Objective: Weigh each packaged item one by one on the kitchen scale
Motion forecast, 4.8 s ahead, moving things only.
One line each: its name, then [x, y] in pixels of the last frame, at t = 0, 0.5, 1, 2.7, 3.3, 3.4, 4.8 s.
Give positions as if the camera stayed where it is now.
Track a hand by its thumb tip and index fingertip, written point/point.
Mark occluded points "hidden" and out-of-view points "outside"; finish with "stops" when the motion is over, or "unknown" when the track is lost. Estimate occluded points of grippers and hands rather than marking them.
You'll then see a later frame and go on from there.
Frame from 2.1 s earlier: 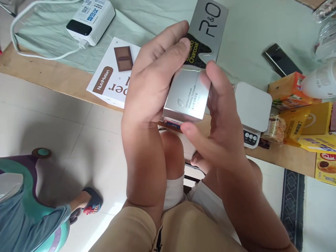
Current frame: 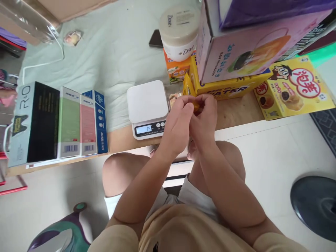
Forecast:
yellow soap packet: [190, 90] [185, 86] [141, 101] [144, 105] stops
black smartphone: [156, 39] [156, 39] [156, 39] [169, 41] [160, 48] [158, 48] [157, 50]
left hand: [190, 102]/[198, 104] [180, 105]/[179, 101] [135, 100]/[130, 95] [100, 106]/[106, 105] [103, 105]/[108, 104] [103, 105]/[108, 104] [110, 105]/[115, 106]
right hand: [188, 108]/[193, 102] [193, 106]/[192, 112] [139, 134]/[140, 141] [153, 46]/[160, 37] [154, 61]/[160, 43] [154, 61]/[158, 43] [133, 100]/[137, 98]

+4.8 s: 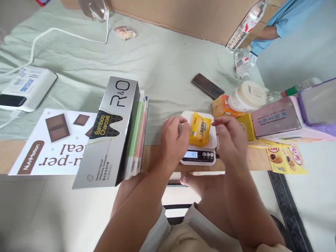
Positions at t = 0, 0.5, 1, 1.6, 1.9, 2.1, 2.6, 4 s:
yellow soap packet: [200, 130] [200, 130] [200, 130] [198, 128] [193, 127] [179, 125] [168, 121] [165, 131]
clear-wrapped pastry snack: [226, 141] [226, 141] [226, 141] [226, 141] [226, 141] [226, 141] [226, 141] [209, 129]
left hand: [184, 122]/[188, 125] [195, 131]/[195, 131] [192, 130]/[191, 129] [193, 131]/[193, 130] [186, 130]/[187, 128] [171, 125]/[172, 123] [175, 132]/[183, 124] [193, 131]/[195, 129]
right hand: [218, 130]/[213, 127] [219, 138]/[218, 135] [218, 136]/[215, 133] [209, 134]/[206, 132] [201, 138]/[197, 134] [195, 140]/[190, 136] [211, 140]/[204, 137] [208, 134]/[208, 128]

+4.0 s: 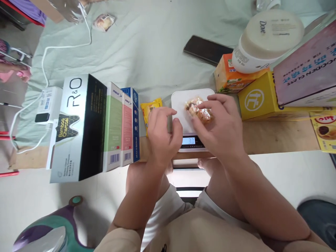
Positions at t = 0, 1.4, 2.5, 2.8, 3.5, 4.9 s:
clear-wrapped pastry snack: [198, 111] [200, 112] [179, 112] [157, 117] [162, 119] [162, 119]
brown cocoa packet: [223, 137] [223, 137] [223, 137] [223, 137] [223, 137] [194, 120]
left hand: [173, 117]/[177, 114] [183, 123]/[188, 121] [181, 134]/[181, 117] [152, 130]/[158, 118] [187, 144]/[192, 135] [196, 141]/[199, 136]
right hand: [197, 117]/[197, 109] [207, 122]/[207, 114] [183, 124]/[181, 111] [162, 128]/[162, 118] [234, 121]/[229, 112] [210, 116]/[202, 109]

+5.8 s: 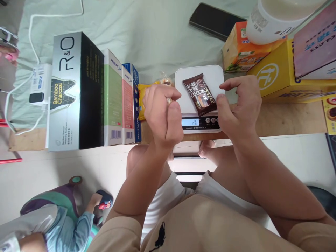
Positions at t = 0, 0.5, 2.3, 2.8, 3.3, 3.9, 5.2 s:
brown cocoa packet: [200, 94] [199, 94] [144, 102] stops
purple tissue pack: hidden hidden hidden hidden [221, 72] [205, 81] [192, 90]
right hand: [219, 98]/[217, 90] [192, 106]/[202, 87] unknown

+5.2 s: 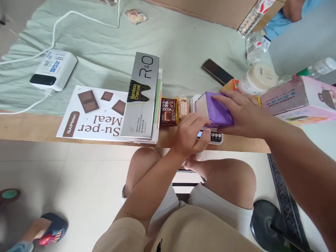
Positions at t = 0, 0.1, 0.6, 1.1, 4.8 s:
purple tissue pack: [214, 110] [213, 109] [223, 34] [9, 16] hidden
right hand: [215, 128]/[211, 98] [214, 127]/[210, 96] [219, 88]/[235, 1] [49, 54]/outside [248, 126]/[252, 111]

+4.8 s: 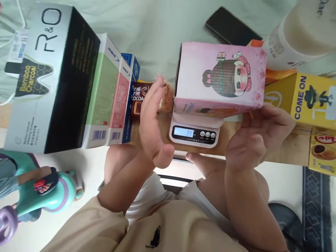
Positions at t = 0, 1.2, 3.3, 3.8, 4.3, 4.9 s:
pink cartoon glass-cup box: [219, 78] [219, 78] [230, 98] outside hidden [42, 23]
right hand: [249, 137]/[264, 110] [238, 126]/[259, 109] [219, 155]/[295, 88] [163, 63]/outside unknown

